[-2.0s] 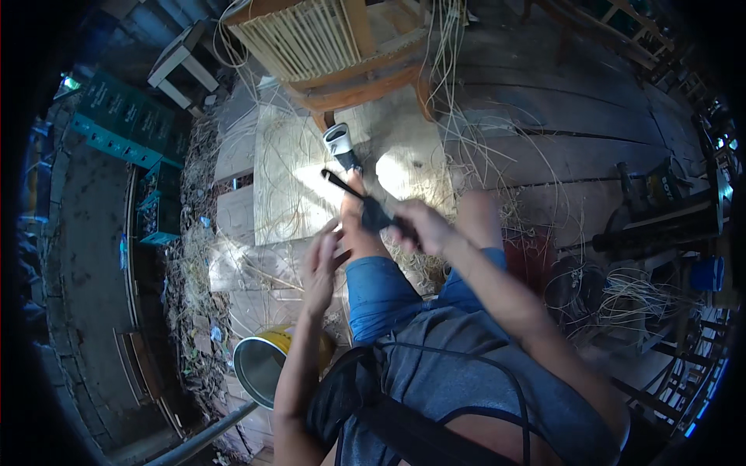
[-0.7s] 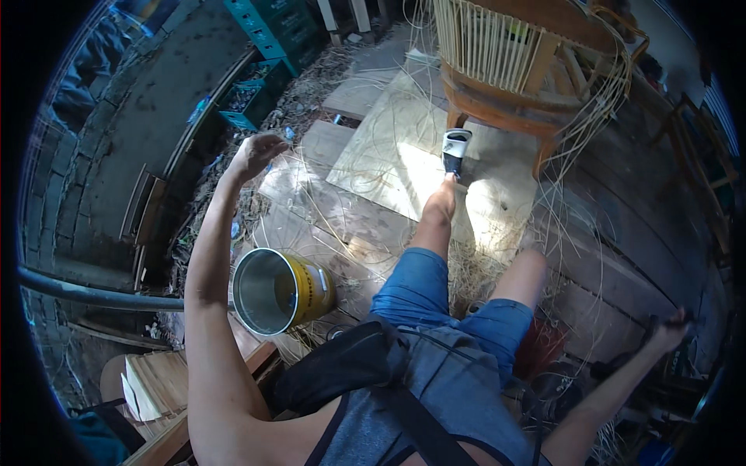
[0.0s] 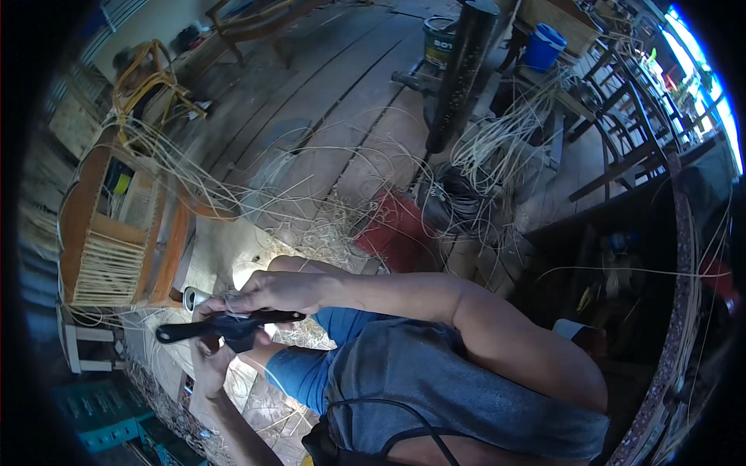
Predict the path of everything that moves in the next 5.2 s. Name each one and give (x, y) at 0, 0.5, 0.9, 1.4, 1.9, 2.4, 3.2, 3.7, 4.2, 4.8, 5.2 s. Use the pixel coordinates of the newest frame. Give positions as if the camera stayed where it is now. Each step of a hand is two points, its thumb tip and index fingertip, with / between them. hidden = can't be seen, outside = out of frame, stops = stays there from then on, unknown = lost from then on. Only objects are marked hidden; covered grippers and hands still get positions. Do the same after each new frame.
black two-handled spokeshave: (235, 327) (342, 103) (477, 66) (494, 169) (485, 210) (312, 237) (257, 364) (229, 373) (257, 183) (269, 140) (242, 262)
long thin rattan strip: (227, 312) (286, 194) (351, 152) hidden hidden hidden hidden hidden hidden hidden hidden
long thin rattan strip: hidden hidden hidden hidden hidden (315, 397) (249, 386) (252, 384) (231, 326) (231, 303) (205, 282)
left hand: (246, 339)/(226, 310) (154, 381)/(153, 375) (196, 191)/(195, 172) (346, 67)/(351, 52) (236, 365)/(236, 363) (337, 369)/(331, 365) (271, 399)/(269, 390) (249, 400)/(254, 395) (228, 413)/(230, 410) (234, 399)/(236, 399) (200, 319)/(191, 297)
right hand: (227, 303)/(238, 322) (348, 93)/(338, 114) (483, 75)/(470, 78) (503, 174)/(490, 169) (373, 180)/(375, 174) (308, 226)/(317, 237) (248, 351)/(257, 365) (221, 348)/(227, 364) (260, 185)/(265, 200) (273, 134)/(271, 150) (221, 237)/(235, 248)

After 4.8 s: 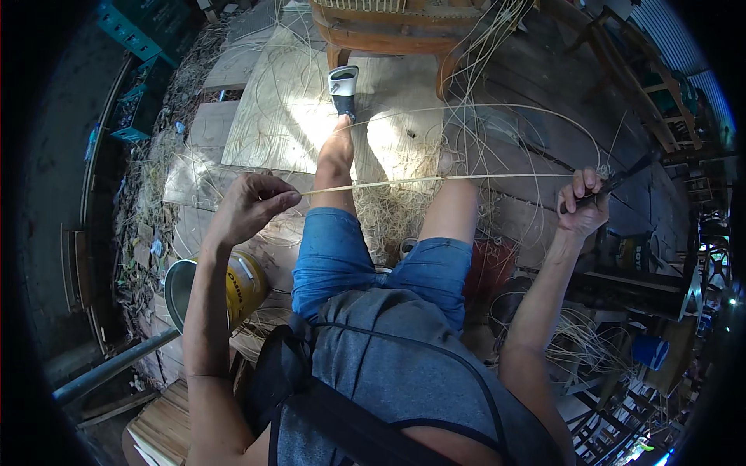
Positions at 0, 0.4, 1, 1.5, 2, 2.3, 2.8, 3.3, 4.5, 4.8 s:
black two-handled spokeshave: (603, 186) (526, 205) (592, 145) (484, 153) (501, 133) (510, 157) (438, 219) (395, 214) (435, 165) (451, 166)
long thin rattan strip: (449, 178) (497, 160) (379, 206) (430, 188) (411, 197) (428, 187) (421, 223) (374, 196) (374, 238) (433, 199)
left hand: (296, 197)/(292, 196) (449, 160)/(471, 141) (342, 127)/(355, 129) (379, 212)/(381, 220) (357, 232)/(362, 234) (377, 219)/(386, 213) (420, 223)/(422, 222) (404, 230)/(397, 223) (414, 207)/(408, 196) (418, 216)/(408, 218)
right hand: (608, 190)/(595, 191) (561, 189)/(531, 188) (602, 147)/(589, 146) (506, 156)/(479, 154) (518, 138)/(493, 138) (521, 161)/(499, 165) (445, 232)/(454, 232) (413, 227)/(413, 237) (451, 176)/(445, 183) (461, 174)/(461, 189)

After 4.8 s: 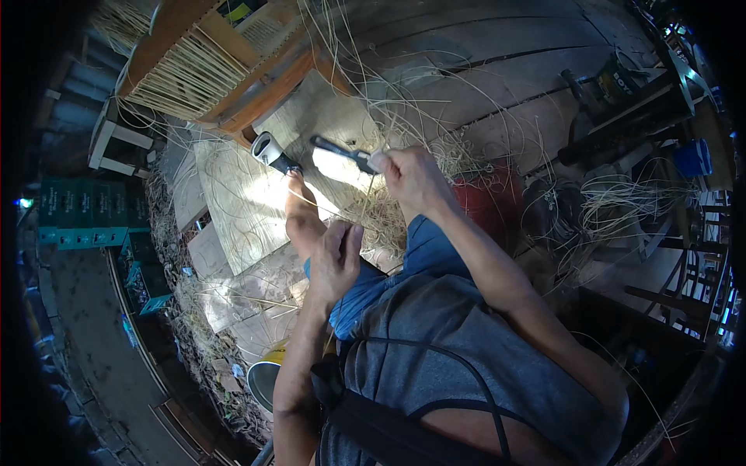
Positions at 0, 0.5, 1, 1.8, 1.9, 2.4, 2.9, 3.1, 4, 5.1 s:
black two-handled spokeshave: (365, 161) (368, 146) (370, 179) (336, 194) (337, 199) (346, 181) (401, 31) (371, 77) (423, 49) outside
long thin rattan strip: (366, 200) (355, 226) (369, 214) (352, 211) (355, 212) (361, 207) (363, 198) (363, 176) (382, 171) (405, 171)
left hand: (358, 227)/(354, 233) (327, 273)/(314, 258) (368, 236)/(365, 246) (349, 208)/(350, 222) (353, 211)/(348, 228) (358, 212)/(355, 231) (317, 351)/(318, 358) (307, 303)/(299, 293) (318, 327)/(311, 330) (268, 438)/(265, 437)
right hand: (376, 160)/(390, 170) (385, 147)/(391, 154) (390, 178)/(396, 183) (357, 192)/(362, 195) (356, 199)/(370, 203) (363, 185)/(378, 194) (415, 31)/(420, 51) (389, 74)/(400, 85) (438, 57)/(446, 66) outside/(477, 2)

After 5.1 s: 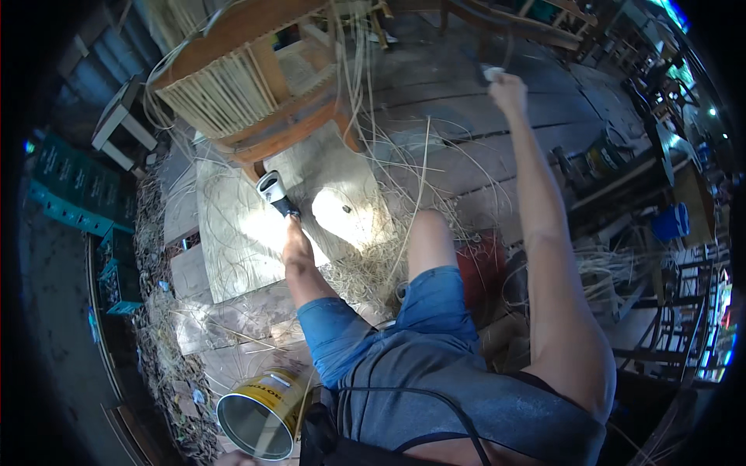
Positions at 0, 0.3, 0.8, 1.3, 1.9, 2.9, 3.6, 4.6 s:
black two-handled spokeshave: (487, 72) (391, 181) (370, 273) (401, 245) (339, 281) (406, 256) (574, 107) (489, 93)
long thin rattan strip: (408, 233) (387, 272) (353, 333) (436, 226) (340, 341) hidden (362, 171) (380, 212)
left hand: outside (270, 337)/(276, 339) (360, 261)/(370, 257) (349, 237)/(360, 235) (312, 270)/(322, 273) (318, 261)/(321, 255) (259, 302)/(264, 299) (297, 306)/(297, 309)
right hand: (493, 77)/(492, 82) (406, 176)/(406, 189) (390, 266)/(388, 268) (421, 241)/(418, 248) (420, 229)/(416, 230) (411, 245)/(397, 268) (578, 89)/(570, 90) (497, 88)/(481, 94)

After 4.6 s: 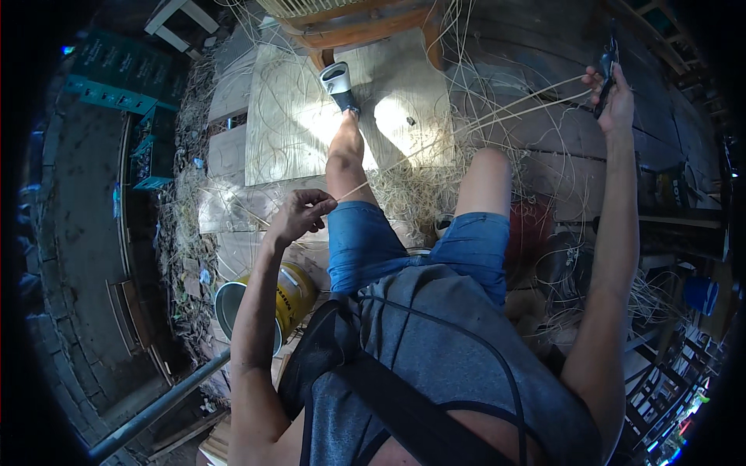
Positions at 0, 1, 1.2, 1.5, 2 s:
black two-handled spokeshave: (607, 66) (424, 192) (417, 199) (412, 196) (411, 176)
long thin rattan strip: (460, 130) (429, 211) (424, 216) (414, 218) (410, 210)
left hand: (334, 203)/(333, 206) (424, 206)/(418, 197) (421, 211)/(413, 202) (407, 221)/(405, 227) (398, 224)/(396, 225)
right hand: (617, 66)/(599, 64) (438, 193)/(445, 194) (429, 203)/(436, 223) (426, 198)/(429, 216) (425, 186)/(428, 197)

